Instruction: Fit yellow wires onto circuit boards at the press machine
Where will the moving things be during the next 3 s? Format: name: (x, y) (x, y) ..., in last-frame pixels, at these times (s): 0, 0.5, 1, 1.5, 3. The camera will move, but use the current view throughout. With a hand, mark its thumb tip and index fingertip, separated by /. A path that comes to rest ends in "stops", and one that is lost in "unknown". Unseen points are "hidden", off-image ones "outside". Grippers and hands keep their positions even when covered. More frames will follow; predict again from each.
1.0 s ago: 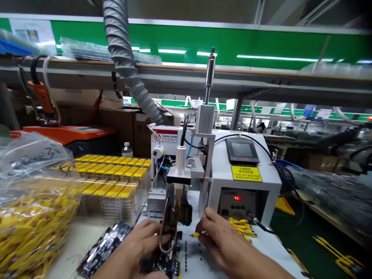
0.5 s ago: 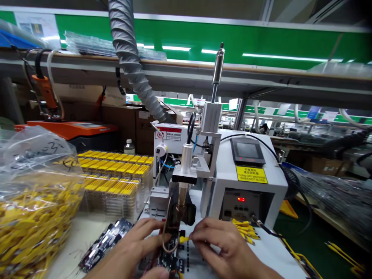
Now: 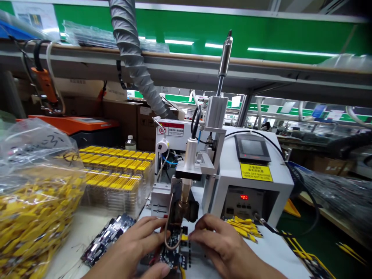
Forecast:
flat yellow wire: (186, 238) (186, 239) (185, 238) (185, 238) (193, 230)
left hand: (167, 266)/(177, 238) (162, 266)/(179, 235) (165, 270)/(179, 237) (168, 267)/(180, 233) (157, 270)/(167, 229)
right hand: (203, 242)/(185, 242) (205, 243)/(186, 242) (206, 245)/(187, 243) (206, 245)/(187, 244) (236, 237)/(227, 245)

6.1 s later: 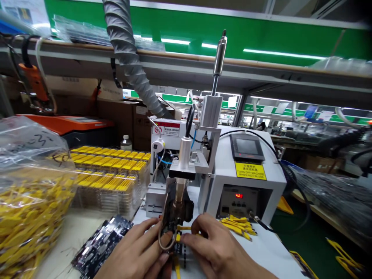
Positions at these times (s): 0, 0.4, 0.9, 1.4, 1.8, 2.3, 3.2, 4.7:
left hand: (158, 250)/(177, 234) (159, 251)/(176, 236) (158, 253)/(175, 238) (162, 249)/(178, 241) (160, 249)/(176, 242) (164, 248)/(179, 234) (162, 248)/(179, 236) (160, 252)/(170, 225)

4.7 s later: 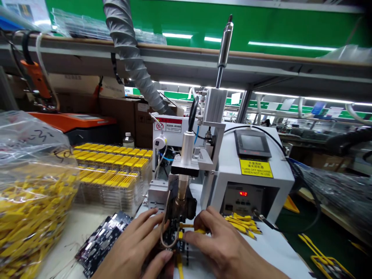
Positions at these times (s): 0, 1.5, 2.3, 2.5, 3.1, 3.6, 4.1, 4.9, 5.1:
left hand: (163, 249)/(173, 223) (161, 251)/(173, 225) (166, 251)/(164, 260) (162, 249)/(183, 238) (162, 245)/(180, 238) (165, 245)/(177, 239) (164, 244)/(174, 245) (165, 245)/(176, 229) (163, 247)/(175, 229)

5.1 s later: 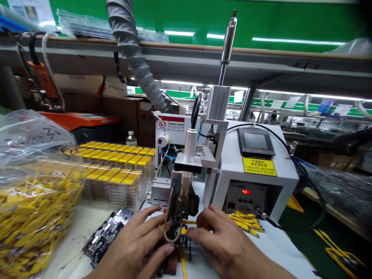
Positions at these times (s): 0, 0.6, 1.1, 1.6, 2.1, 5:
flat yellow wire: (185, 231) (187, 232) (188, 232) (188, 231) (184, 230) (253, 257)
left hand: (166, 242)/(178, 225) (167, 243)/(179, 228) (166, 242)/(175, 230) (164, 244)/(178, 233) (164, 244)/(181, 239) unknown
right hand: (204, 236)/(186, 237) (204, 236)/(186, 239) (206, 236)/(187, 239) (206, 234)/(186, 237) (204, 236)/(186, 236) (198, 219)/(186, 204)

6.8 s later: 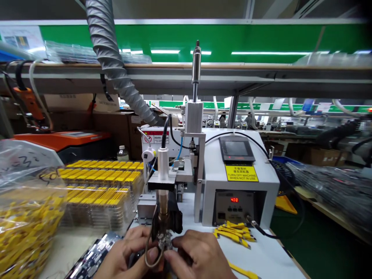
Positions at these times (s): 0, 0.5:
clump of silver solder scrap: (166, 241) (220, 252)
right hand: (170, 250)/(168, 256) (233, 267)/(232, 271)

